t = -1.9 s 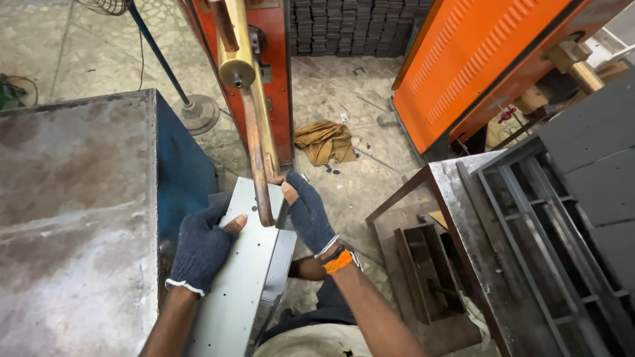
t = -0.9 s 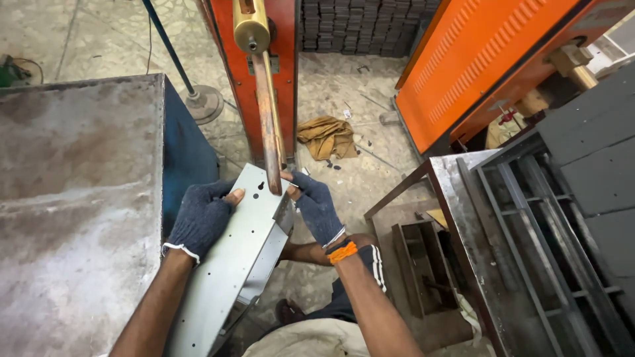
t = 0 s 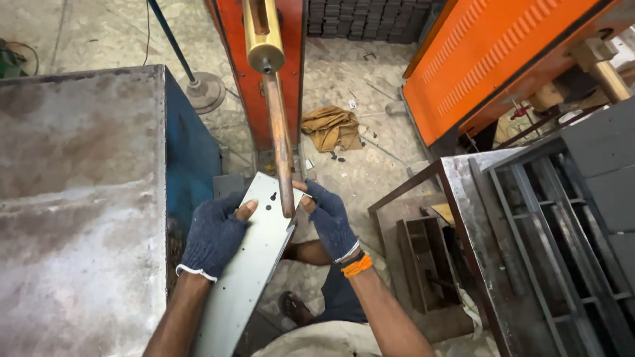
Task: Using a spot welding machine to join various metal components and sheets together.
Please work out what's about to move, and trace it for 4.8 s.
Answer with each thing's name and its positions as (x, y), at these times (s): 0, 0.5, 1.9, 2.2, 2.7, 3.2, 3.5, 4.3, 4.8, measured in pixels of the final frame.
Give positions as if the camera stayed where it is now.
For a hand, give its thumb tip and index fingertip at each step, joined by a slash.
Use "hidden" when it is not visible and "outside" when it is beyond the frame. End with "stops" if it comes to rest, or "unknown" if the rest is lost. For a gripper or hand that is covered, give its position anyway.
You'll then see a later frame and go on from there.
grey sheet-metal box frame: (243, 270) (245, 265) (237, 277) (241, 272) (238, 273) (239, 279) (240, 274) (210, 268) (203, 262)
small flat metal strip: hidden hidden (305, 215) (305, 214) (307, 214) (302, 226) (300, 223) (303, 207) (305, 195)
left hand: (255, 202)/(251, 198) (257, 203)/(250, 208) (257, 205)/(246, 209) (257, 204)/(252, 202) (256, 199)/(252, 197) (254, 198)/(252, 191) (257, 193)/(254, 185) (256, 198)/(251, 190) (255, 193)/(247, 195)
right hand: (302, 197)/(294, 185) (302, 198)/(293, 188) (277, 232)/(301, 191) (278, 231)/(299, 192) (286, 224)/(309, 189) (303, 220)/(305, 185) (311, 223)/(305, 181) (307, 243)/(314, 205) (300, 250)/(303, 209)

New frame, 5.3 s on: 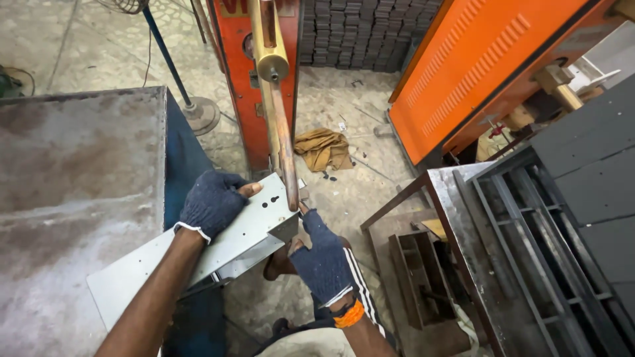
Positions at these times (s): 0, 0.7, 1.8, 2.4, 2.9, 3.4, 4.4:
grey sheet-metal box frame: (208, 253) (208, 253) (273, 319) outside outside outside outside
small flat metal strip: (302, 190) (304, 186) (328, 231) (382, 272) (456, 334) outside outside
left hand: (259, 187)/(246, 192) (259, 189)/(247, 194) (270, 225)/(259, 240) (352, 294)/(340, 261) (456, 350)/(436, 341) outside outside
right hand: (301, 238)/(300, 203) (304, 240)/(304, 209) (331, 231)/(336, 231) (403, 280)/(409, 275) outside outside outside

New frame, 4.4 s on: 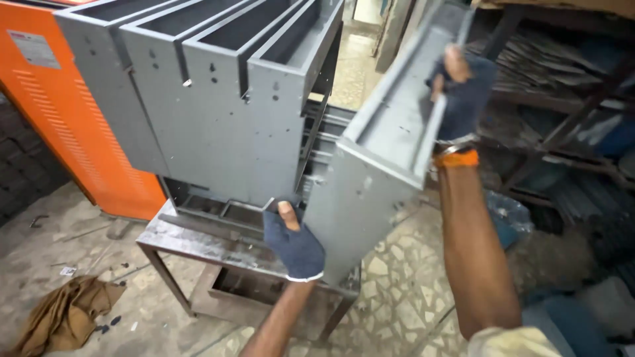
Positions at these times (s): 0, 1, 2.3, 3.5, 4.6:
grey sheet-metal box frame: (382, 159) (335, 113) (340, 124) hidden hidden
small flat metal strip: (270, 205) (272, 164) (254, 228) outside hidden
left hand: (283, 203)/(291, 206) (281, 158)/(279, 159) (259, 213)/(260, 222) outside outside
right hand: (452, 65)/(436, 100) (318, 191)/(319, 176) (289, 236)/(295, 228) outside outside

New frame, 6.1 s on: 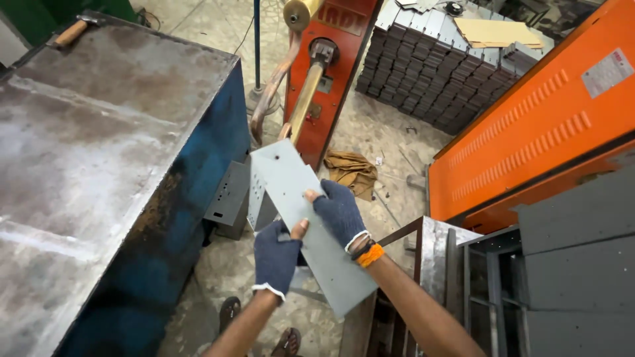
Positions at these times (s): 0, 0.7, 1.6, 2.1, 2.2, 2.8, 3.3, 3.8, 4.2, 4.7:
grey sheet-metal box frame: (308, 228) (278, 221) (276, 220) (275, 222) (276, 222) (269, 225) (273, 225) (281, 221) (287, 223) (291, 226)
small flat metal strip: hidden hidden (258, 148) (264, 150) (262, 150) (261, 152) (264, 152) (266, 152) stops
left hand: (305, 222)/(304, 223) (266, 230)/(290, 223) (259, 152)/(268, 145) (280, 173)/(284, 147) (280, 170)/(283, 146) (278, 173)/(281, 147) (280, 172)/(283, 137) (269, 158)/(280, 149) (271, 156)/(278, 142) (274, 154)/(277, 146)
right hand: (309, 194)/(320, 198) (264, 204)/(313, 166) (271, 204)/(312, 167) (269, 200)/(318, 166) (270, 198)/(317, 166) (267, 199)/(315, 169) (270, 199)/(313, 168) (272, 201)/(310, 165) (271, 198)/(310, 163) (270, 198)/(308, 158)

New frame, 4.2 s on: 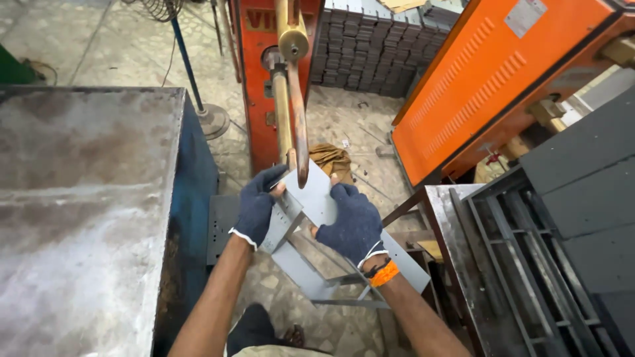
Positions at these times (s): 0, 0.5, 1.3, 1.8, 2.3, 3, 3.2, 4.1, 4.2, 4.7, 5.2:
grey sheet-metal box frame: (332, 243) (337, 244) (337, 245) (336, 246) (338, 251) (339, 251) (343, 252) (342, 250) (342, 251) (343, 248) (337, 243)
small flat metal strip: (278, 182) (279, 182) (283, 188) (283, 189) (285, 191) (290, 204) (293, 203) (291, 202) (292, 201) (291, 198) (286, 197)
left hand: (283, 185)/(283, 169) (283, 182)/(281, 173) (290, 190)/(288, 177) (289, 185)/(291, 181) (290, 186)/(297, 181) (308, 224)/(290, 178) (314, 213)/(290, 180) (307, 211)/(290, 182) (310, 208)/(290, 182) (306, 209)/(289, 179) (304, 210)/(283, 175)

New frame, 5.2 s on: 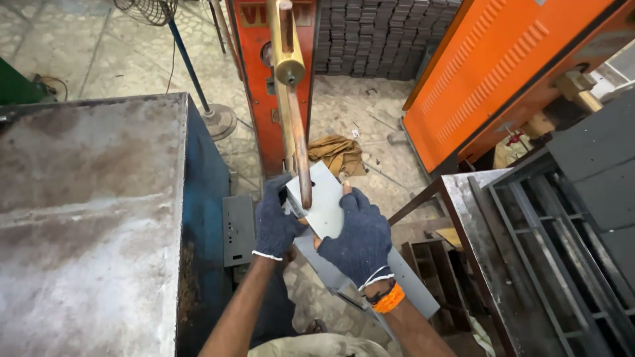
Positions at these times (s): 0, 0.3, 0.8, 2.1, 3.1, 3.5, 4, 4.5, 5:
grey sheet-metal box frame: (349, 250) (348, 250) (360, 252) (363, 238) (367, 305) (331, 321) (340, 307) (290, 274) (282, 265)
small flat metal strip: (294, 203) (296, 206) (301, 210) hidden (282, 243) (275, 226) (291, 218) (346, 256) (108, 187)
left hand: (314, 215)/(289, 181) (315, 219)/(290, 184) (320, 225)/(296, 188) (328, 224)/(299, 195) (271, 249)/(274, 252) (264, 241)/(269, 257) (280, 235)/(279, 245) (348, 269)/(350, 248) (69, 185)/(91, 189)
right hand: (319, 235)/(349, 184) (317, 233)/(348, 185) (333, 242)/(356, 185) (347, 238)/(353, 179) (337, 305)/(369, 229) outside/(472, 282) (461, 332)/(486, 253) (350, 301)/(352, 294) (369, 289)/(372, 273)

